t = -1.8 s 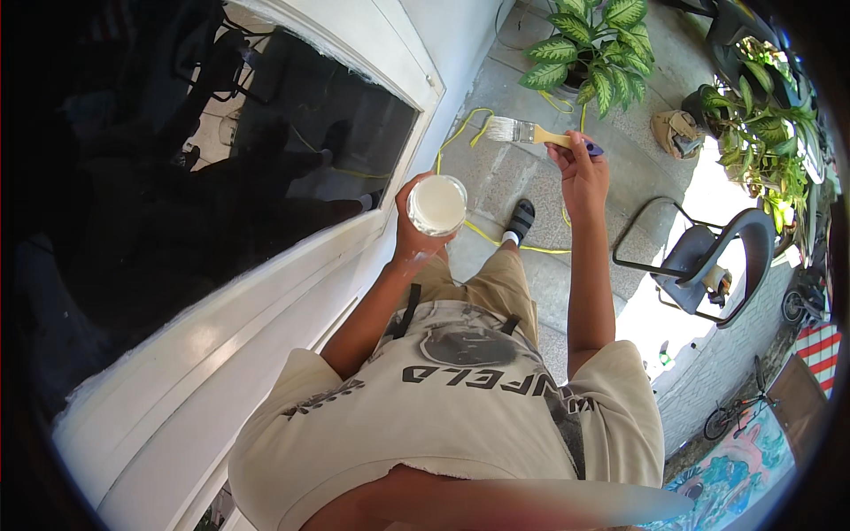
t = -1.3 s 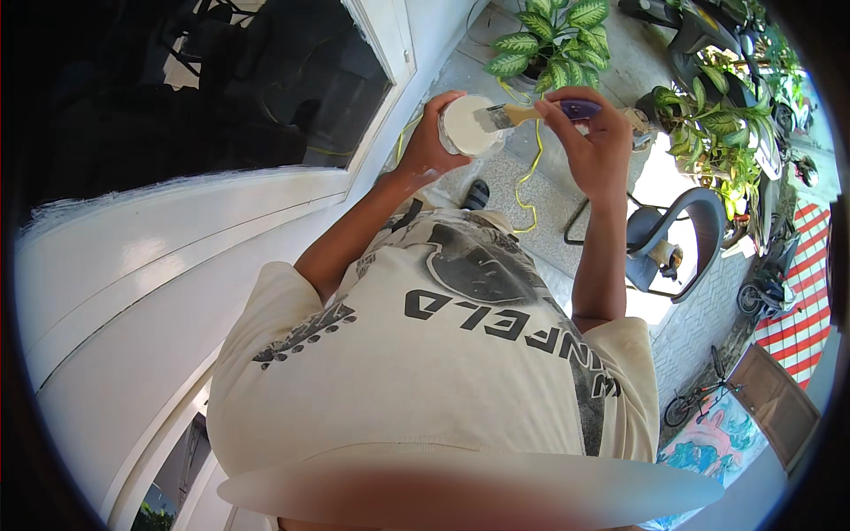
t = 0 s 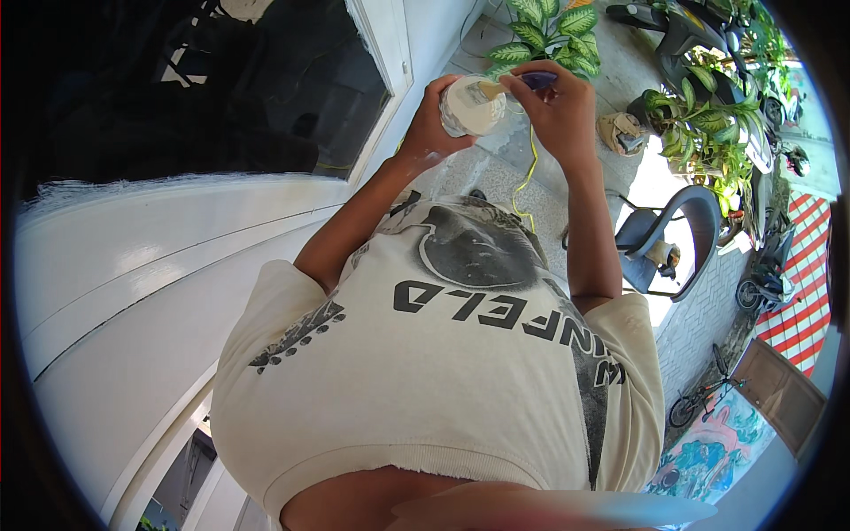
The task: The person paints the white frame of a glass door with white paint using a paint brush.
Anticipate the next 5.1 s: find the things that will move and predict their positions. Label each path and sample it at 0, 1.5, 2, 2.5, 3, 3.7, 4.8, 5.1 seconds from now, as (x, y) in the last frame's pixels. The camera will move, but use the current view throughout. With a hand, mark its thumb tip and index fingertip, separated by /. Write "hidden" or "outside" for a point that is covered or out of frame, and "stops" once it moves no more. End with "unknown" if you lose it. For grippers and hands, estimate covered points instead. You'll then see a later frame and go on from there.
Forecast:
clear plastic cup of white paint: (473, 106) (441, 124) (401, 137) (394, 164) stops
paint brush with wooden, purple-tipped handle: (505, 88) (492, 119) (453, 93) (433, 84) (434, 85) (436, 85) (427, 63) (431, 93)
left hand: (477, 140)/(456, 80) (452, 143)/(430, 103) (416, 151)/(395, 120) (408, 176)/(390, 146) (410, 176)/(390, 143) (412, 174)/(391, 144) (406, 172)/(388, 143) (416, 170)/(390, 143)
right hand: (506, 82)/(516, 77) (517, 116)/(513, 119) (470, 97)/(464, 97) (442, 84)/(440, 85) (442, 82)/(438, 82) (445, 82)/(441, 84) (443, 66)/(438, 65) (438, 90)/(436, 92)

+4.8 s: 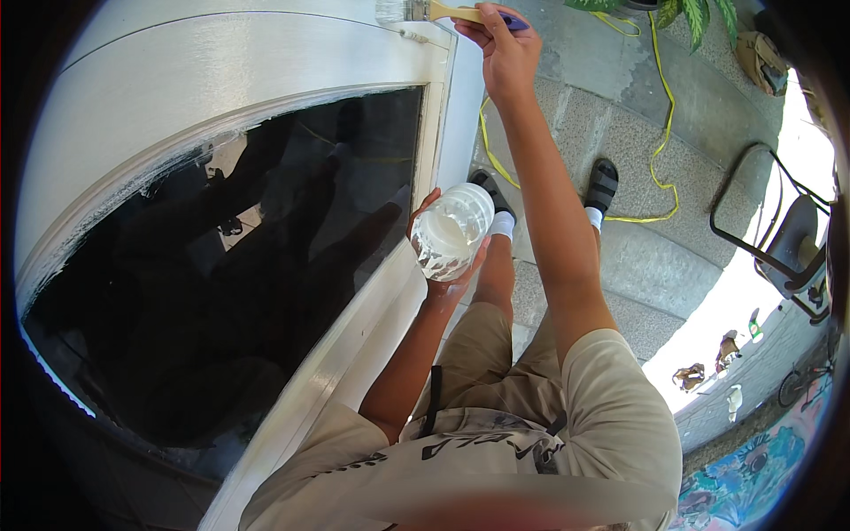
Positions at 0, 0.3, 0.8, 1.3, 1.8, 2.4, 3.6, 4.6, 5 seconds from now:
clear plastic cup of white paint: (452, 232) (457, 230) (451, 233) (450, 238) (455, 237) (457, 237) (505, 269) (557, 319) (598, 370)
paint brush with wooden, purple-tipped handle: (453, 13) (495, 47) (462, 24) (462, 25) (493, 44) (497, 71) (631, 156) hidden outside
left hand: (482, 239)/(436, 199) (496, 239)/(440, 197) (490, 241)/(435, 202) (486, 246)/(436, 204) (490, 248)/(441, 206) (490, 245)/(442, 204) (529, 297)/(481, 233) (586, 355)/(475, 279) (617, 389)/(530, 338)
right hand: (486, 9)/(477, 8) (504, 40)/(503, 41) (489, 20)/(481, 19) (482, 22)/(479, 23) (501, 37)/(500, 39) (507, 65)/(506, 68) (681, 164)/(670, 153) unknown

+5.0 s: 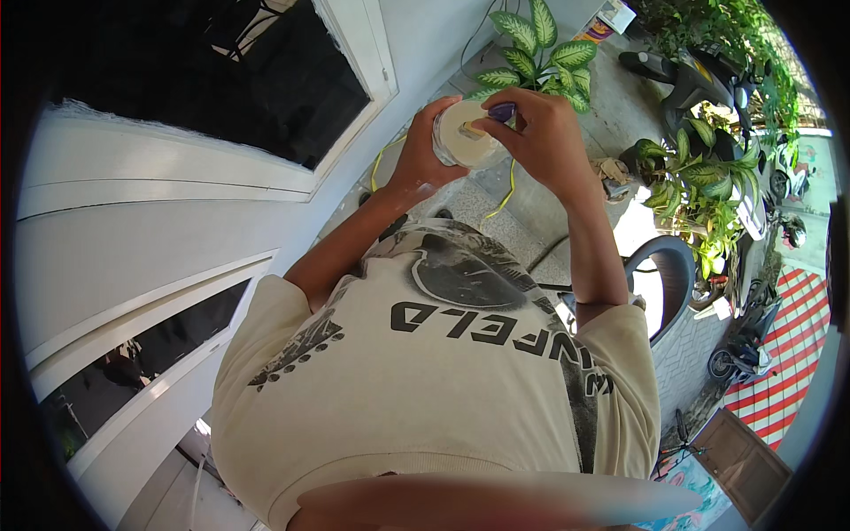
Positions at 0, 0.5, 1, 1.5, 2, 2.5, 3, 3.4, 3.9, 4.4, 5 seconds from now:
clear plastic cup of white paint: (465, 133) (460, 129) (459, 122) (450, 131) (397, 134) (355, 153) (353, 167) stops
paint brush with wooden, purple-tipped handle: (486, 119) (482, 114) (491, 120) (484, 133) (457, 123) (409, 107) (412, 95) (405, 98) (403, 90) (405, 102) (418, 92)
left hand: (469, 169)/(454, 103) (464, 164)/(448, 100) (459, 156)/(441, 98) (453, 161)/(435, 108) (408, 156)/(390, 114) (371, 176)/(353, 130) (370, 183)/(353, 145) (368, 182)/(350, 144) (364, 184)/(349, 145) (368, 177)/(342, 142) (367, 180)/(350, 140)
right hand: (479, 123)/(491, 103) (473, 119)/(484, 100) (491, 125)/(500, 112) (484, 136)/(493, 130) (485, 128)/(476, 129) (424, 111)/(419, 111) (421, 96)/(418, 97) (419, 104)/(414, 103) (419, 98)/(414, 97) (414, 102)/(412, 103) (433, 99)/(428, 98)

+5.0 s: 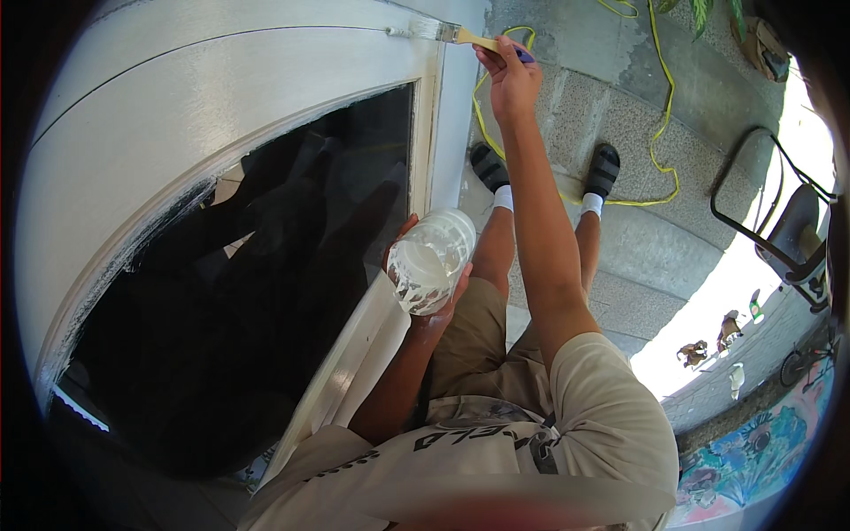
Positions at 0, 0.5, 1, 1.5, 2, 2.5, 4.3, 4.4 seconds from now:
paint brush with wooden, purple-tipped handle: (470, 38) (452, 43) (467, 39) (441, 37) (464, 36) (451, 48) (459, 34) (455, 43)
right hand: (503, 38)/(495, 38) (487, 44)/(479, 41) (495, 40)/(490, 38) (473, 34)/(471, 31) (498, 37)/(493, 35) (479, 48)/(472, 47) (467, 44)/(467, 31) (462, 51)/(462, 39)

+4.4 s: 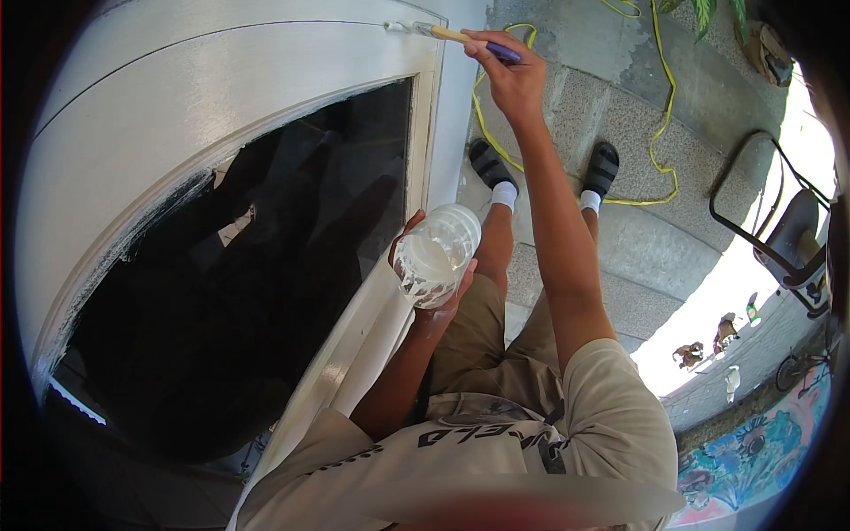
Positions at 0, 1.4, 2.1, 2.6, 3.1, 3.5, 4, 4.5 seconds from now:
paint brush with wooden, purple-tipped handle: (461, 37) (475, 52) (486, 58) (468, 64) (457, 52) (487, 52) (496, 80) (627, 114)
left hand: (468, 261)/(413, 225) (472, 263)/(418, 222) (466, 260)/(408, 228) (467, 259)/(405, 228) (467, 263)/(407, 230) (476, 262)/(415, 228) (486, 264)/(416, 234) (494, 269)/(413, 226)
right hand: (468, 45)/(469, 34) (498, 50)/(491, 50) (494, 54)/(492, 56) (487, 61)/(481, 61) (483, 51)/(477, 49) (494, 51)/(492, 52) (531, 88)/(520, 80) (672, 129)/(656, 113)

